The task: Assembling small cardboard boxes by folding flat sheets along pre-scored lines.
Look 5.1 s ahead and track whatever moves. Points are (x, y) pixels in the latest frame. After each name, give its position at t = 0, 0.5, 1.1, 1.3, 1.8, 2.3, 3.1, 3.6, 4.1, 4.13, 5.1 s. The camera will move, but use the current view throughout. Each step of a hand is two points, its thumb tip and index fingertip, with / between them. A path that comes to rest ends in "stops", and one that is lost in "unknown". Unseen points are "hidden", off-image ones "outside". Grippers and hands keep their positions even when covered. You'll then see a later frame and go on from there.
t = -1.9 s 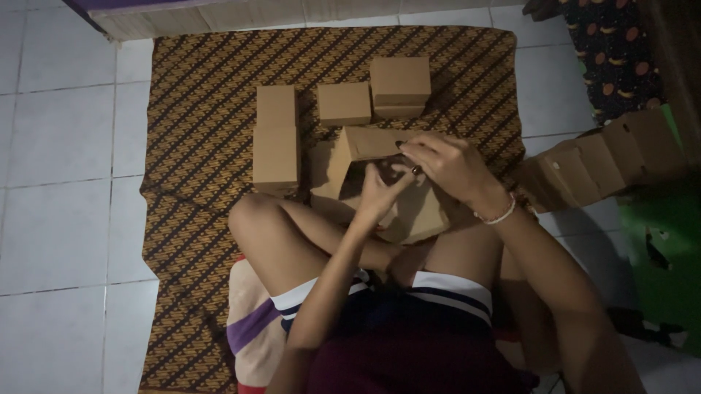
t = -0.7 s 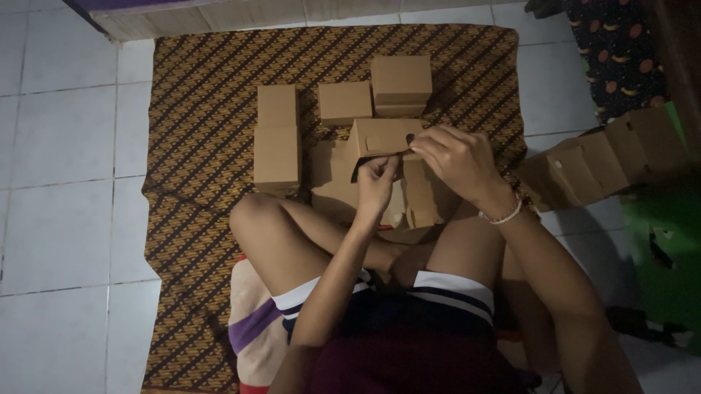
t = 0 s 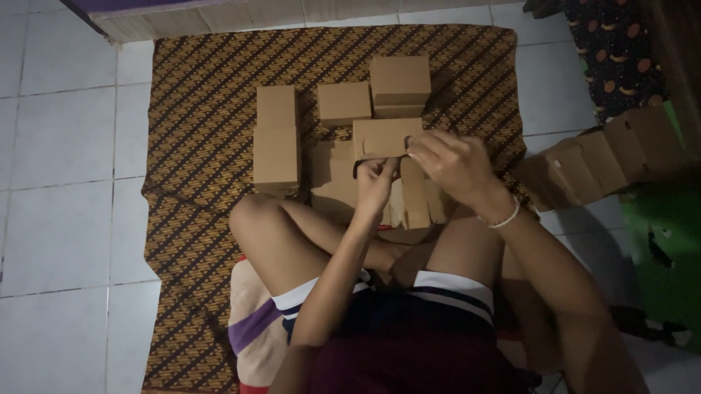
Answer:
small brown cardboard box: (388, 148) (387, 146) (372, 144) (372, 144) (379, 148) (405, 161) (401, 176) (400, 168) (401, 155) (401, 155) (394, 147)
left hand: (395, 154)/(403, 171) (406, 158)/(406, 160) (397, 146)/(378, 146) (392, 144)/(393, 159) (360, 135)/(365, 126) (395, 161)/(395, 137) (397, 126)/(406, 121) (384, 130)/(372, 94) (365, 186)/(345, 166) (365, 187)/(352, 170) (360, 165)/(356, 158)
right hand: (407, 147)/(416, 149) (410, 149)/(414, 146) (407, 159)/(403, 150) (411, 164)/(401, 154) (416, 209)/(430, 169) (454, 149)/(452, 116) (445, 164)/(440, 131) (458, 155)/(455, 123) (475, 143)/(477, 102) (476, 142)/(477, 102) (449, 177)/(442, 103)

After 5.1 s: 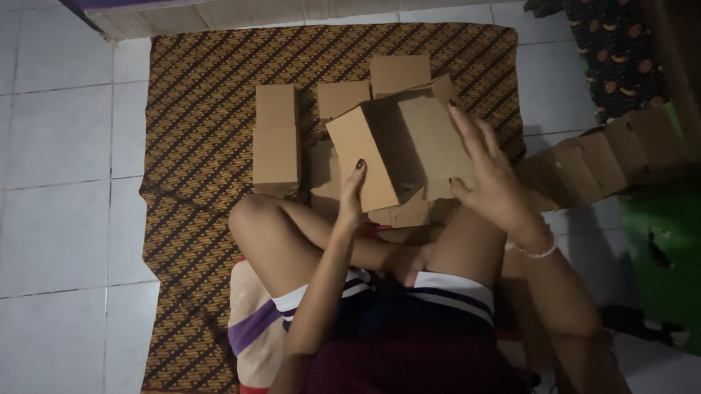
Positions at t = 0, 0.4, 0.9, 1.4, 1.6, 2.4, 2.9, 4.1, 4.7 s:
small brown cardboard box: (396, 144) (389, 151) (384, 149) (383, 146) (384, 146) (374, 149) (362, 176) (354, 121) (286, 88)
left hand: (362, 163)/(357, 155) (389, 164)/(358, 150) (385, 159)/(357, 140) (377, 156)/(350, 142) (378, 153)/(349, 140) (354, 151)/(353, 144) (293, 173)/(299, 153) (273, 212)/(245, 211) (265, 211)/(243, 201)
right hand: (453, 175)/(447, 101) (431, 179)/(419, 119) (434, 193)/(407, 127) (428, 194)/(409, 133) (427, 193)/(409, 132) (400, 202)/(389, 149) (394, 213)/(375, 190) (383, 133)/(406, 127) (311, 84)/(323, 78)

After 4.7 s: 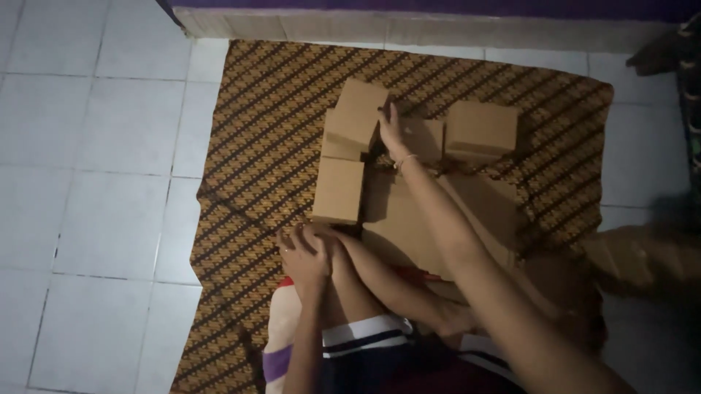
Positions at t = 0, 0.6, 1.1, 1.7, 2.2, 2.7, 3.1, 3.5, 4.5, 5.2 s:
small brown cardboard box: (358, 115) (346, 125) (350, 120) stops
flat die-cut cardboard sheet: (440, 219) (440, 219) (440, 219) (440, 219) (447, 224) (447, 225) (460, 230) (480, 235) (507, 245) (515, 195)
left hand: (318, 238)/(298, 224) (322, 234)/(302, 223) (318, 233)/(301, 222) (317, 232)/(295, 223) (323, 232)/(305, 220) (319, 231)/(301, 219) (319, 232)/(300, 218) (322, 236)/(301, 221) (429, 251)/(437, 233) (425, 256)/(419, 255)
right hand: (379, 108)/(391, 102) (368, 117)/(375, 111) (390, 158)/(394, 140) (423, 210)/(418, 179) (420, 187)/(425, 181) (435, 182)/(434, 181) (460, 188)/(460, 186) (488, 196)/(480, 189) (527, 203)/(499, 201) (563, 178)/(555, 159)

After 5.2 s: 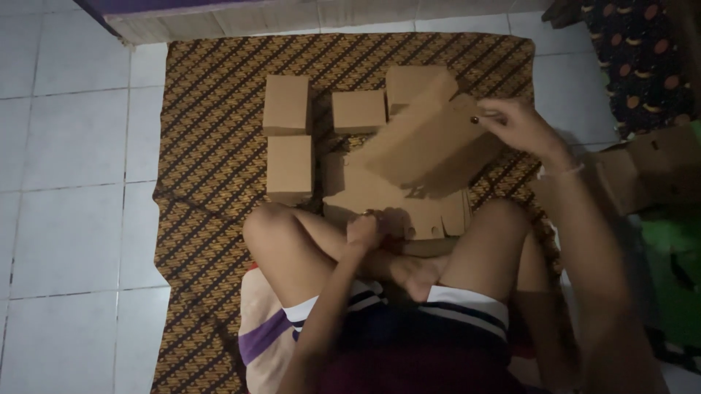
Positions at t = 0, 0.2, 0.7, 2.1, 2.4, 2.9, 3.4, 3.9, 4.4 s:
flat die-cut cardboard sheet: (433, 137) (429, 127) (394, 179) (375, 196) (375, 196) (375, 205) (375, 203) (392, 177) (431, 180)
left hand: (381, 222)/(376, 223) (384, 190)/(380, 196) (376, 159)/(379, 188) (362, 200)/(362, 213) (368, 190)/(369, 207) (358, 192)/(364, 209) (364, 197)/(367, 202) (403, 208)/(373, 175) (391, 187)/(400, 158)
right hand: (479, 119)/(472, 104) (471, 132)/(469, 113) (425, 185)/(410, 179) (399, 202)/(403, 196) (397, 200)/(399, 199) (391, 201)/(391, 204) (379, 217)/(389, 199) (411, 167)/(416, 165) (522, 134)/(521, 119)

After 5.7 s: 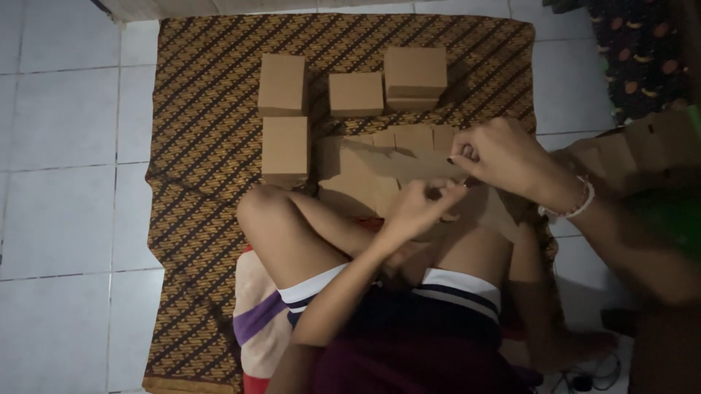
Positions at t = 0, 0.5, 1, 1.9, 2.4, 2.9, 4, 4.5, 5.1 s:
flat die-cut cardboard sheet: (433, 177) (401, 171) (395, 172) (398, 172) (420, 170) (421, 160) (425, 146) (416, 149) (412, 150)
left hand: (465, 192)/(454, 202) (454, 180)/(459, 182) (444, 170)/(447, 170) (427, 164)/(438, 167) (421, 168)/(430, 167) (393, 168)/(400, 162) (408, 150)/(418, 149) (427, 161)/(424, 168) (413, 157)/(410, 152)
right hand: (460, 156)/(465, 162) (465, 146)/(467, 150) (460, 155)/(462, 156) (452, 161)/(458, 161) (465, 163)/(445, 150) (519, 161)/(514, 122) (466, 152)/(472, 148) (457, 151)/(463, 143) (453, 151)/(449, 147)

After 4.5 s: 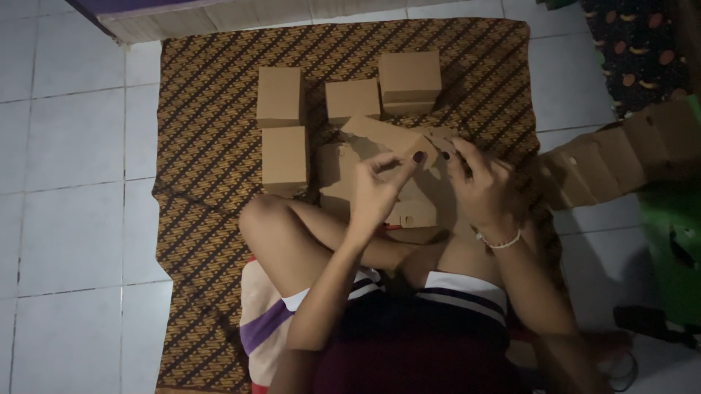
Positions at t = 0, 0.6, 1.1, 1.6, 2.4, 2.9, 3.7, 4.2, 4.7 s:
flat die-cut cardboard sheet: (407, 151) (402, 152) (400, 156) (403, 156) (405, 149) (403, 154) (380, 141) (391, 157) (398, 170)
left hand: (418, 162)/(416, 169) (405, 159)/(401, 154) (408, 171)/(410, 154) (410, 170)/(410, 158) (407, 170)/(409, 158) (388, 143)/(379, 134) (341, 125)/(333, 122) (391, 157)/(367, 155) (392, 160)/(387, 161)
right hand: (448, 150)/(453, 142) (443, 150)/(439, 147) (439, 152)/(436, 152) (441, 151)/(437, 151) (419, 166)/(416, 164) (427, 169)/(415, 148) (434, 187)/(441, 182) (437, 175)/(440, 175) (443, 170)/(444, 172)

